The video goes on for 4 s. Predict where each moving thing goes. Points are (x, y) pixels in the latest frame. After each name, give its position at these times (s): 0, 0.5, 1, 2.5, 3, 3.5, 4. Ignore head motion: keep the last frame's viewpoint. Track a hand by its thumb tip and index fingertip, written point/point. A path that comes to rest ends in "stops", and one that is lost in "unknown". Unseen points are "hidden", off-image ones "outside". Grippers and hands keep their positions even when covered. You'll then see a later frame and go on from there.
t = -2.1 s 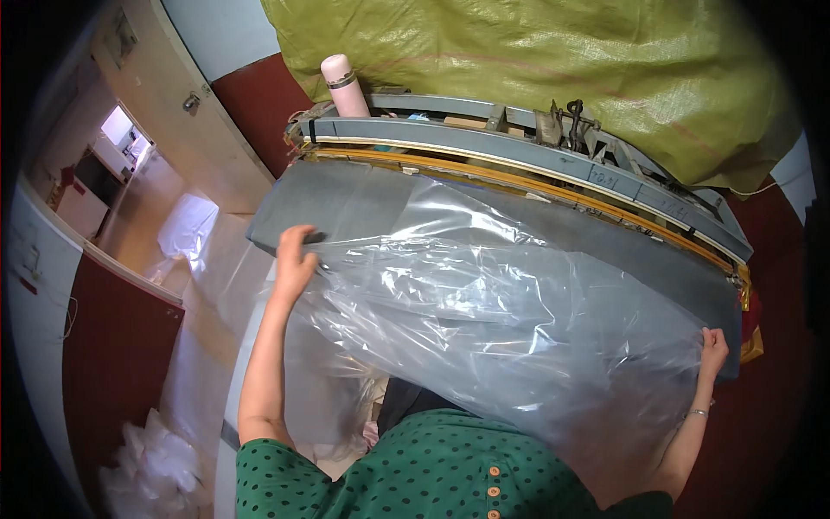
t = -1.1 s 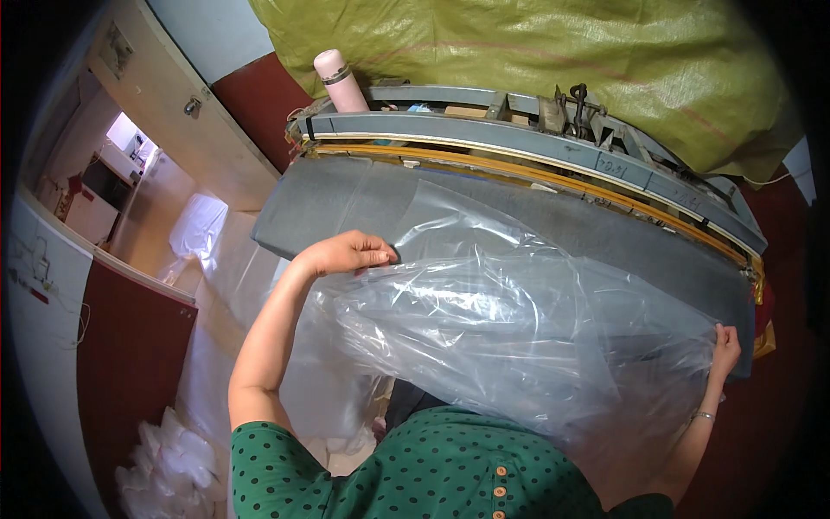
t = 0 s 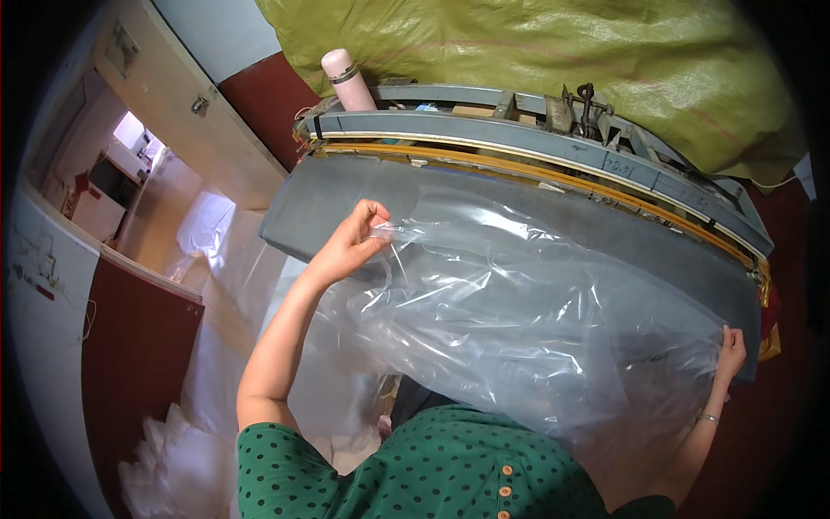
clear plastic sheet: (525, 324) (525, 321) (534, 313) (550, 296) (552, 288) (552, 287) (538, 309)
left hand: (387, 238)/(385, 219) (379, 216)/(378, 204) (416, 192)/(414, 188) (391, 150)/(390, 157) (396, 149)/(387, 153) (363, 148)/(361, 143) (424, 198)/(424, 201)
right hand: (729, 326)/(730, 337) (729, 329)/(731, 339) (730, 329)/(731, 339) (721, 248)/(719, 253) (723, 248)/(724, 253) (726, 250)/(727, 251) (715, 375)/(717, 387)

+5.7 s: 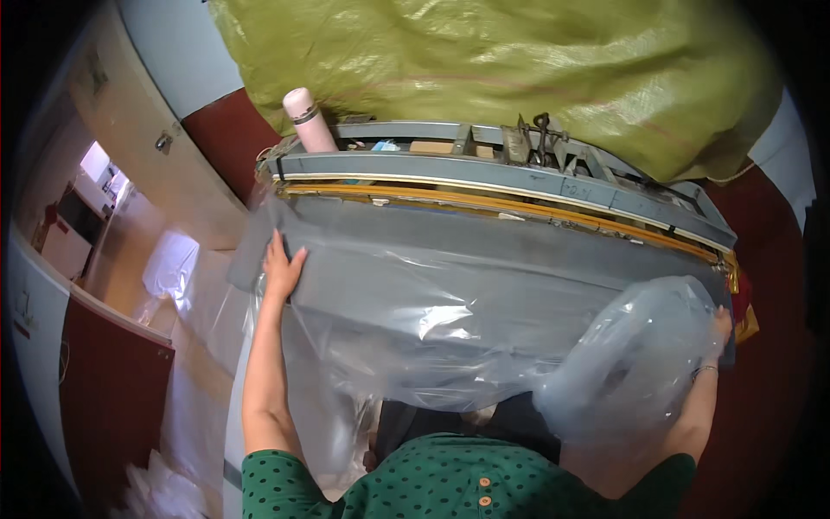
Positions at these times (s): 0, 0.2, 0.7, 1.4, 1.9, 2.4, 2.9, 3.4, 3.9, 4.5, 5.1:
clear plastic sheet: (493, 324) (498, 327) (530, 335) (521, 349) (499, 329) (509, 348) (523, 347) (541, 334) (526, 312) (531, 312) (495, 325)
left hand: (287, 243)/(268, 227) (293, 240)/(279, 227) (537, 427)/(538, 418) (463, 403)/(453, 388) (246, 170)/(241, 178) (391, 266)/(388, 250) (411, 242)/(404, 235) (378, 211)/(380, 216) (335, 190)/(335, 197) (323, 194)/(320, 193) (296, 226)/(288, 224)
right hand: (719, 303)/(716, 311) (726, 316)/(725, 325) (721, 312)/(720, 319) (717, 306)/(716, 314) (720, 311)/(717, 321) (723, 320)/(721, 327) (737, 331)/(732, 331) (737, 295)/(735, 297) (689, 247)/(686, 251) (695, 262)/(698, 257) (531, 225)/(538, 222)

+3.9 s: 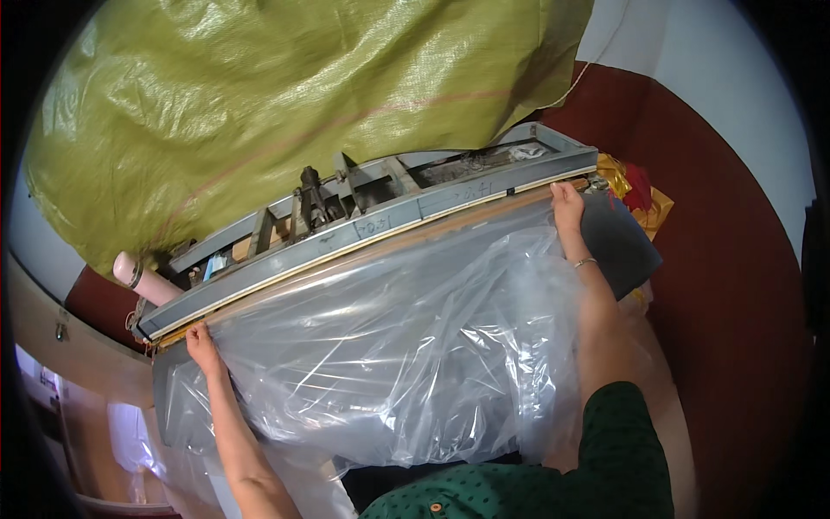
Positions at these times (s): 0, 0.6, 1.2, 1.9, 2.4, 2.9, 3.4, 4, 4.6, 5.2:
clear plastic sheet: (409, 350) (413, 347) (368, 393) (388, 414) (414, 381) (397, 381) (435, 404) (456, 402) (449, 384) (411, 355)
left hand: (201, 322)/(204, 328) (194, 330)/(192, 330) (176, 385)/(170, 386) (201, 410)/(175, 402) (303, 464)/(309, 466) (232, 387)/(220, 374) (344, 417)/(316, 369) (316, 320)/(306, 303) (281, 302)/(279, 306) (196, 324)/(200, 330)
right hand: (553, 185)/(552, 191) (569, 193)/(570, 187) (352, 283)/(359, 274) (569, 262)/(574, 262) (578, 263)/(580, 265) (590, 260)/(594, 263) (653, 317)/(655, 320) (663, 351)/(663, 353) (663, 285)/(660, 287) (550, 187)/(553, 190)

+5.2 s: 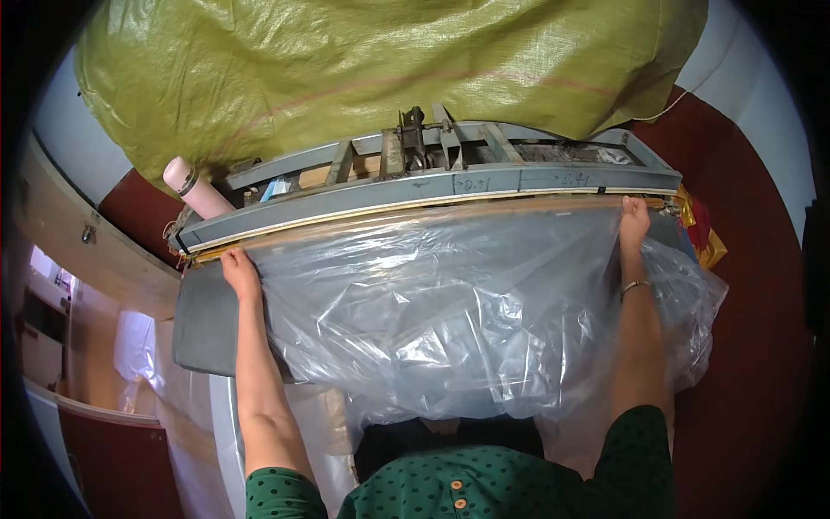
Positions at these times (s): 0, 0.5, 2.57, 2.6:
clear plastic sheet: (460, 324) (455, 322) (418, 360) (411, 373)
left hand: (237, 247)/(239, 253) (231, 250)/(230, 254) (397, 466)/(405, 470) (364, 470)/(375, 475)
right hand: (624, 196)/(626, 200) (634, 201)/(636, 202) (512, 25)/(510, 31) (497, 29)/(496, 35)

